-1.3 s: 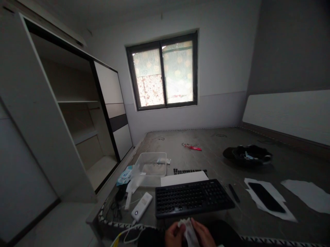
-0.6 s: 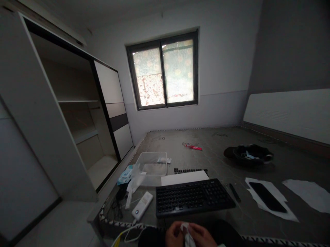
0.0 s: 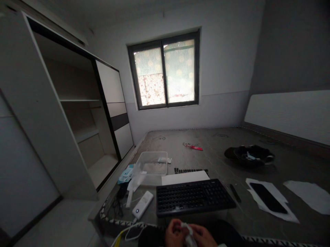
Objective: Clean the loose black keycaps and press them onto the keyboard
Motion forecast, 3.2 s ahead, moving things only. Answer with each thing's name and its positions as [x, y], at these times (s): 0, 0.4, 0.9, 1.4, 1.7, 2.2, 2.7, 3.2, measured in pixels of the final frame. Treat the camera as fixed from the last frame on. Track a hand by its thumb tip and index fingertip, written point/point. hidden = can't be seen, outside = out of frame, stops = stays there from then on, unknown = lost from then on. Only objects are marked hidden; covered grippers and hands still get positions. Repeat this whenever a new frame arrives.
left hand: [186, 229]/[182, 226] [190, 236]/[187, 231] [189, 236]/[190, 230] [188, 228]/[188, 226] [188, 227]/[187, 225] [188, 229]/[188, 227] [186, 228]/[187, 225] [186, 230]/[186, 232]
right hand: [190, 230]/[184, 230] [191, 234]/[188, 225] [191, 230]/[191, 224] [191, 228]/[189, 227] [191, 228]/[189, 228] [191, 228]/[190, 226] [191, 227]/[187, 227] [190, 229]/[188, 230]

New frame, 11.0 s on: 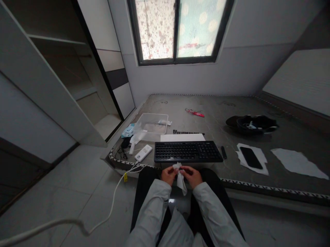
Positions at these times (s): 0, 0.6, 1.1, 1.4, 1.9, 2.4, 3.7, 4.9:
white cleaning wipe: [180, 177] [176, 172] [174, 173] [173, 173] [173, 172] [174, 173] stops
black keycap: [180, 169] [187, 163] [165, 145] [162, 144] [162, 144] [161, 144] hidden hidden
left hand: [179, 170]/[179, 167] [169, 166]/[169, 164] [167, 165]/[169, 164] [166, 166]/[167, 164] [167, 165]/[168, 164] [167, 165]/[168, 164] [167, 167]/[167, 166] [166, 168]/[167, 167]
right hand: [181, 171]/[181, 168] [186, 164]/[187, 161] [166, 146]/[165, 144] [163, 144]/[162, 142] [162, 144]/[162, 143] [161, 144]/[162, 143] [160, 146]/[160, 146] [161, 148]/[161, 145]

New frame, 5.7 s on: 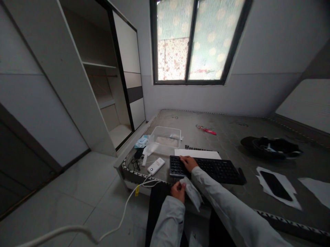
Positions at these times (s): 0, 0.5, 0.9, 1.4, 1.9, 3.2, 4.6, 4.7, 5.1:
white cleaning wipe: [192, 191] [193, 192] [198, 188] [199, 191] [196, 188] [193, 172] [195, 177] [195, 177] [195, 174]
black keycap: hidden hidden hidden hidden hidden hidden [190, 142] [191, 141] [200, 144]
right hand: [181, 159]/[179, 157] [196, 188]/[194, 187] [201, 184]/[197, 183] [204, 183]/[201, 183] [203, 186]/[200, 176] [195, 144]/[196, 145] [190, 142]/[192, 142] [191, 141]/[193, 141] [200, 143]/[200, 143]

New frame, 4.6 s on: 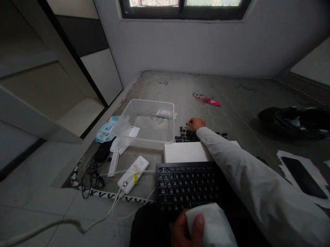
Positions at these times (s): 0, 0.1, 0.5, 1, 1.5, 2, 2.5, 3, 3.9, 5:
white cleaning wipe: [211, 225] [212, 226] [218, 241] outside outside outside outside outside outside outside
black keycap: [187, 124] [189, 124] [215, 137] hidden hidden hidden hidden hidden hidden hidden
left hand: [197, 215]/[195, 213] [198, 215]/[196, 213] [211, 234]/[204, 220] outside outside outside outside/[217, 236] outside outside outside
right hand: [187, 124]/[190, 124] [189, 123]/[191, 123] [216, 137]/[214, 135] outside outside outside outside/[228, 235] outside outside outside

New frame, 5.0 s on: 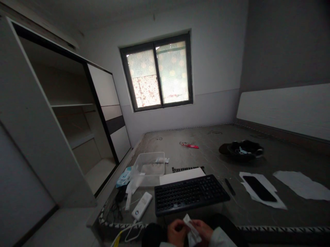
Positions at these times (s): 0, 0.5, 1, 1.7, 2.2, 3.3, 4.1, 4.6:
white cleaning wipe: [191, 230] [190, 228] [190, 226] [188, 226] [188, 225] [188, 224] [187, 223] [190, 227]
left hand: [188, 226]/[188, 227] [187, 222]/[186, 221] [188, 222]/[187, 218] [187, 222]/[188, 224] [186, 220]/[187, 221] [186, 221]/[186, 220] [183, 219]/[183, 219] [187, 223]/[188, 216]
right hand: [188, 222]/[186, 226] [188, 225]/[183, 224] [188, 220]/[187, 223] [188, 218]/[189, 222] [188, 218]/[184, 220] [188, 217]/[185, 219] [187, 220]/[185, 216] [189, 220]/[188, 224]

